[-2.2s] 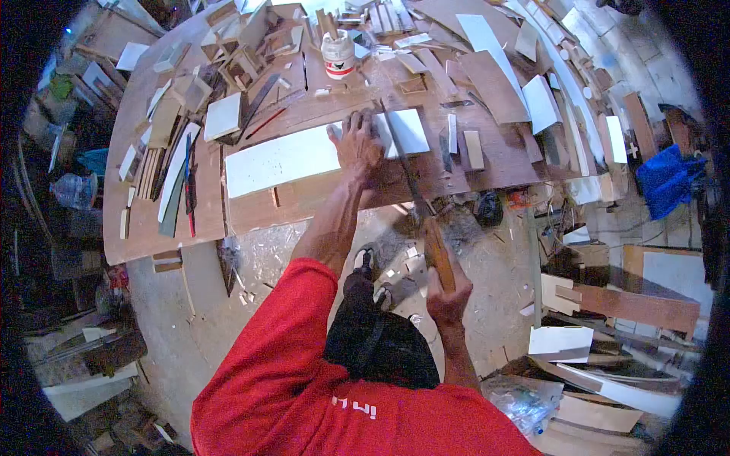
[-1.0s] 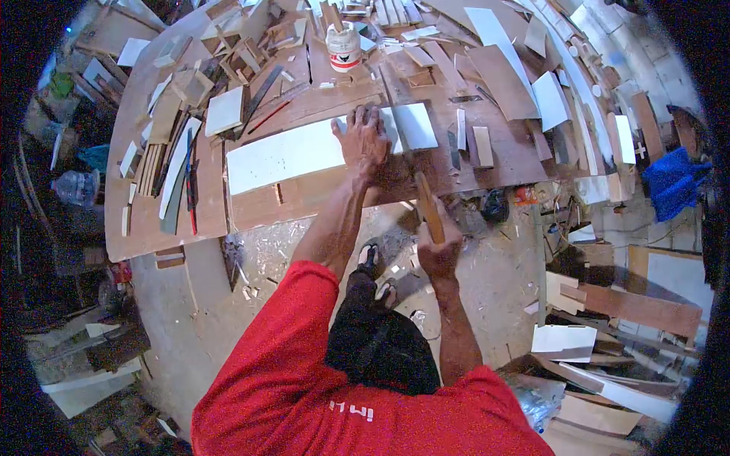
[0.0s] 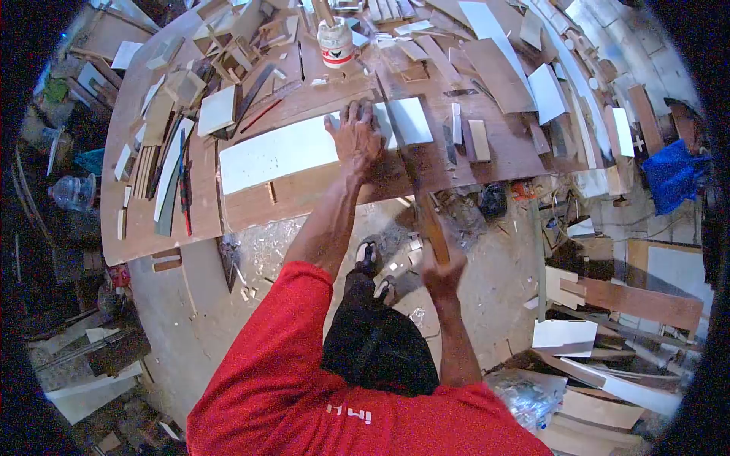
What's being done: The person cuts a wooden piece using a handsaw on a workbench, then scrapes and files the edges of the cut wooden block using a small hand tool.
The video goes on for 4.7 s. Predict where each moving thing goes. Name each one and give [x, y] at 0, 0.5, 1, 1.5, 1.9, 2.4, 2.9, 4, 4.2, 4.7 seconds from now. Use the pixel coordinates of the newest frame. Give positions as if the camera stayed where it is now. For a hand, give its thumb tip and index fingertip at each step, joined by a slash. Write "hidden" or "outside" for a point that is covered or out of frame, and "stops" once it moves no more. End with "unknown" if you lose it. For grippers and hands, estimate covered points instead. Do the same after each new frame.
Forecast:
handsaw with wooden handle: [415, 182] [418, 205] [418, 206] [405, 161] [406, 161] [414, 202] [407, 169] [406, 164] [412, 192] [408, 170]
right hand: [431, 250]/[438, 227] [429, 271]/[436, 248] [428, 267]/[438, 247] [422, 234]/[426, 226] [421, 231]/[426, 212] [423, 258]/[429, 246] [422, 239]/[427, 219] [418, 234]/[422, 222] [420, 251]/[427, 242] [424, 243]/[426, 232]

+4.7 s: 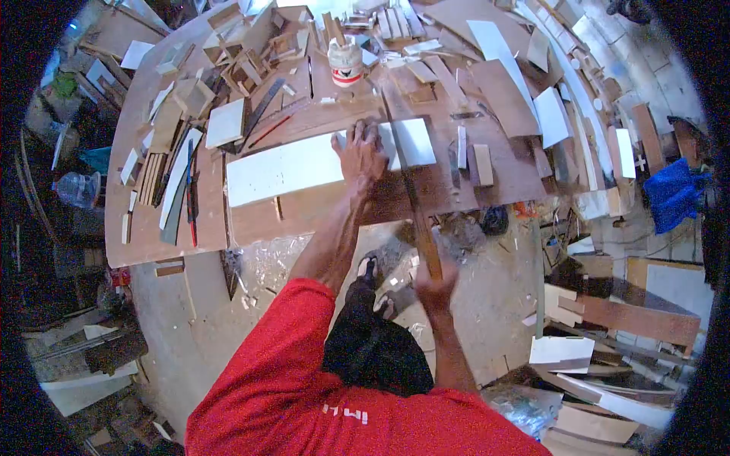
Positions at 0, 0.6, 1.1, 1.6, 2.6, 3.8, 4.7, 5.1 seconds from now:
handsaw with wooden handle: [413, 196] [416, 224] [408, 179] [412, 175] [417, 168] [418, 173] [427, 225] [429, 224]
right hand: [425, 267]/[428, 256] [426, 284]/[434, 261] [419, 244]/[425, 232] [423, 236]/[431, 215] [430, 237]/[439, 213] [430, 249]/[435, 225] [436, 284]/[443, 263] [438, 275]/[445, 256]

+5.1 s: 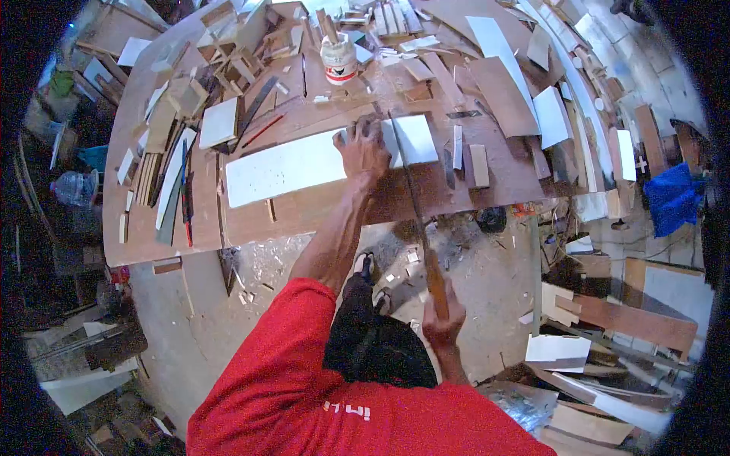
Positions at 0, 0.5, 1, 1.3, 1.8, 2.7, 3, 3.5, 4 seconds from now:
handsaw with wooden handle: [421, 228] [408, 171] [413, 201] [410, 168] [409, 173] [410, 179] [410, 170] [407, 168] [420, 212]
right hand: [429, 280]/[437, 261] [422, 244]/[429, 222] [421, 264]/[425, 247] [420, 238]/[425, 218] [420, 232]/[423, 217] [426, 239]/[430, 219] [423, 232]/[425, 216] [421, 232]/[420, 226] [432, 261]/[433, 243]

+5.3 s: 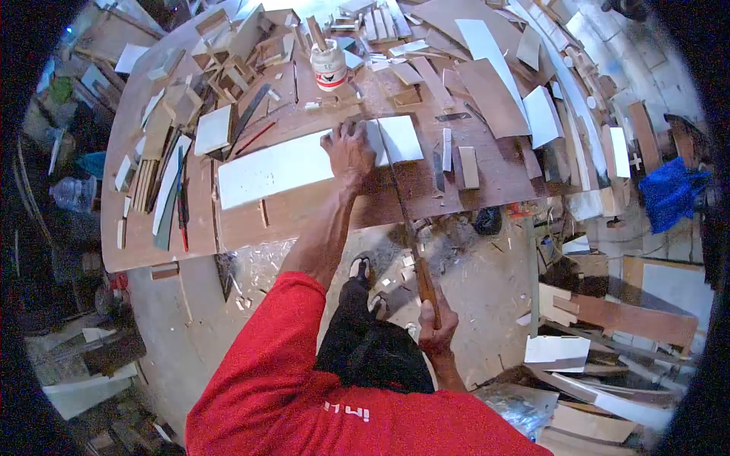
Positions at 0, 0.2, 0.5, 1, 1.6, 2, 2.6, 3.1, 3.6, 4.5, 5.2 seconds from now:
handsaw with wooden handle: [411, 234] [393, 167] [403, 203] [414, 247] [401, 203] [407, 225] [398, 187] [399, 185] [402, 204] [418, 215] [465, 183]
left hand: [366, 149]/[362, 125] [366, 152]/[363, 125] [365, 150]/[361, 123] [366, 150]/[362, 126] [367, 158]/[366, 132] [367, 155]/[364, 132] [367, 158]/[365, 133] [368, 159]/[366, 133] [367, 154]/[366, 131] [366, 156]/[364, 131] [365, 173]/[359, 106]
right hand: [426, 290]/[425, 275] [412, 222]/[409, 216] [419, 264]/[417, 254] [427, 309]/[431, 290] [420, 268]/[419, 257] [422, 286]/[419, 277] [417, 249]/[419, 233] [418, 251]/[420, 236] [420, 259]/[418, 253] [432, 283]/[439, 261] [456, 233]/[475, 214]

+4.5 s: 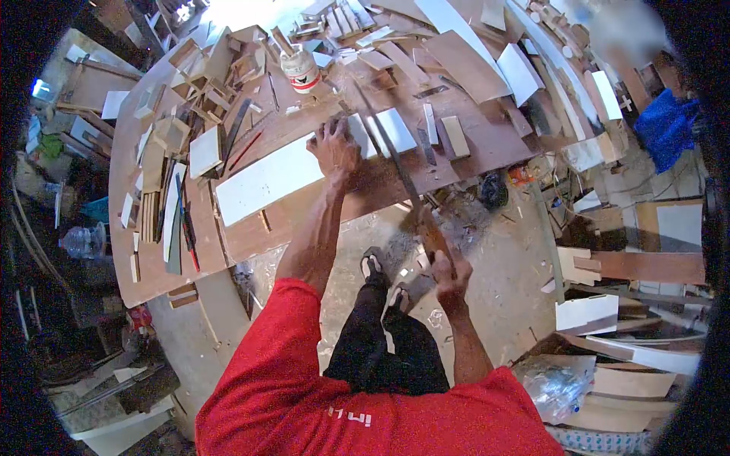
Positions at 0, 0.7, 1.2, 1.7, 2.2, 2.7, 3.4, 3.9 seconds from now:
handsaw with wooden handle: [411, 190] [451, 149] [449, 101] [450, 98] [453, 103] stops
long white board: [287, 170] [291, 163] [269, 157] [277, 153] [274, 169] [275, 175] stops
small white-faced wooden block: [396, 131] [396, 131] [396, 131] [396, 131] [396, 131] [396, 131] [386, 117] [349, 117]
left hand: [351, 145]/[345, 122] [352, 160]/[332, 98] [307, 135]/[315, 102] [305, 126]/[321, 111] [324, 166]/[302, 103] [331, 154]/[306, 103] [330, 160]/[313, 121] [331, 106]/[327, 96]
right hand: [437, 255]/[441, 233] [450, 198]/[466, 176] [451, 143]/[463, 118] [455, 147]/[462, 120] [330, 140]/[329, 138] [334, 128]/[336, 120] [387, 130]/[399, 121] [387, 131]/[381, 131]

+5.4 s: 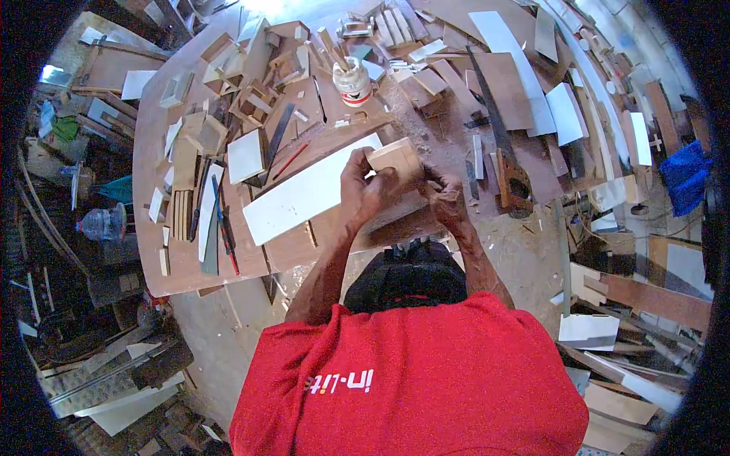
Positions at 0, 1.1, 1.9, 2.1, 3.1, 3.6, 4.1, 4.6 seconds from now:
small white-faced wooden block: [397, 164] [406, 188] [408, 191] stops
small flat metal blade tool: [471, 179] [471, 179] [471, 179] [469, 176] [434, 202] [429, 190] [434, 191] [430, 197]
left hand: [393, 168]/[381, 156] [410, 211]/[400, 188] [402, 205]/[401, 189] [403, 205]/[401, 187] [398, 204]/[398, 187] [409, 203]/[402, 182] [405, 201]/[404, 184] [402, 201]/[398, 191]
right hand: [418, 183]/[416, 168] [455, 195]/[458, 194] [468, 190]/[480, 182] [469, 189]/[482, 180] [432, 214]/[436, 206] [432, 206]/[433, 204] [435, 205]/[436, 199] [426, 217]/[430, 212]

